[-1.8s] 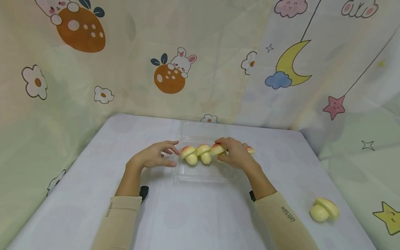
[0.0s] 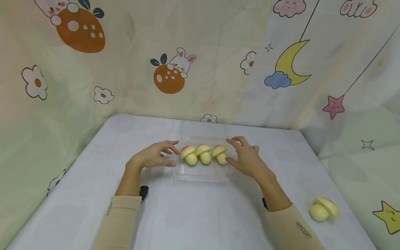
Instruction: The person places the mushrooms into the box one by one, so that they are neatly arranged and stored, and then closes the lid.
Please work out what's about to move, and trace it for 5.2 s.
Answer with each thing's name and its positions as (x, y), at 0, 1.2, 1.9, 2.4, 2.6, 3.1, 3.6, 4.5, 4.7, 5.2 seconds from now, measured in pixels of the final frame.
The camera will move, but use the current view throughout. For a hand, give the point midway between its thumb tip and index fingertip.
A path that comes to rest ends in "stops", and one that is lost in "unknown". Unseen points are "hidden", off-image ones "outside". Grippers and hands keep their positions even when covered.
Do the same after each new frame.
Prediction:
yellow toy mushroom with red-tipped cap: (324, 208) (324, 208) (324, 208) (324, 208) (324, 208) (324, 208) (317, 208) (308, 197) (305, 191) (295, 183)
right hand: (228, 149) (257, 164) (278, 173) (290, 180) (296, 181) (309, 185) (313, 189) (305, 191) (301, 188) (289, 181)

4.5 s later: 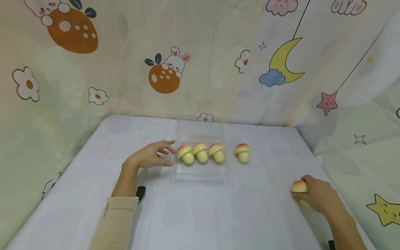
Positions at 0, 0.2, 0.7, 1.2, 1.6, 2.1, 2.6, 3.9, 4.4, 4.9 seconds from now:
yellow toy mushroom with red-tipped cap: (301, 192) (298, 185) (287, 178) (279, 174) (274, 168) (267, 162) (255, 160) (233, 155) (222, 155) (214, 157)
right hand: (301, 187) (297, 184) (284, 177) (278, 172) (273, 165) (266, 159) (253, 158) (231, 153) (220, 153) (211, 155)

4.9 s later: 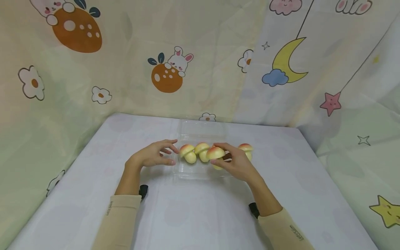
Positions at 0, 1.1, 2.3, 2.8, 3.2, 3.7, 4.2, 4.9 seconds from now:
yellow toy mushroom with red-tipped cap: (216, 156) (204, 162) (201, 164) stops
right hand: (214, 155) (202, 161) (198, 164) (199, 164) (203, 163) (209, 161) (215, 156) (228, 153)

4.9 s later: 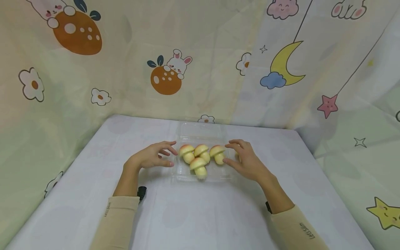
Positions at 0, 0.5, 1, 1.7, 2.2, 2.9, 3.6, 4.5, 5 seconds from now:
right hand: (226, 154) (231, 152) (239, 152) (244, 152) (245, 150) (243, 152) (245, 151) (243, 150) (241, 149)

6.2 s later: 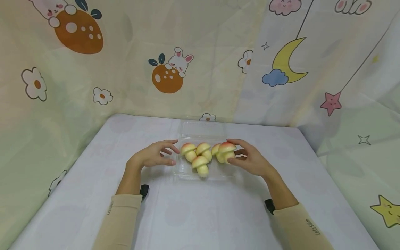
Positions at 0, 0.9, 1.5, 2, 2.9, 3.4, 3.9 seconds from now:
yellow toy mushroom with red-tipped cap: (227, 151) (219, 157) (218, 162) (217, 163) stops
right hand: (229, 152) (220, 157) (219, 162) (218, 164) (220, 161) (222, 157) (226, 143)

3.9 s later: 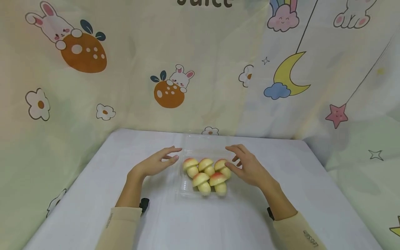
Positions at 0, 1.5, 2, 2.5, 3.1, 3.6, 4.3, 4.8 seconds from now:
yellow toy mushroom with red-tipped cap: (223, 167) (223, 167) (223, 167) (223, 167) (223, 167) (222, 165) (223, 161) (223, 157)
yellow toy mushroom with red-tipped cap: (202, 183) (202, 183) (202, 183) (202, 183) (202, 183) (202, 181) (204, 177) (204, 170)
yellow toy mushroom with red-tipped cap: (219, 183) (219, 183) (219, 183) (219, 183) (219, 183) (218, 180) (219, 176) (219, 170)
clear plastic box with hinged lid: (206, 174) (208, 166) (207, 168) (207, 172) (207, 172) (206, 172) (207, 169) (208, 163)
left hand: (181, 154) (174, 114) (173, 147) (175, 185) (176, 190) (177, 194) (179, 192) (182, 183)
right hand: (228, 157) (244, 120) (248, 140) (245, 172) (240, 197) (239, 198) (238, 191) (235, 183)

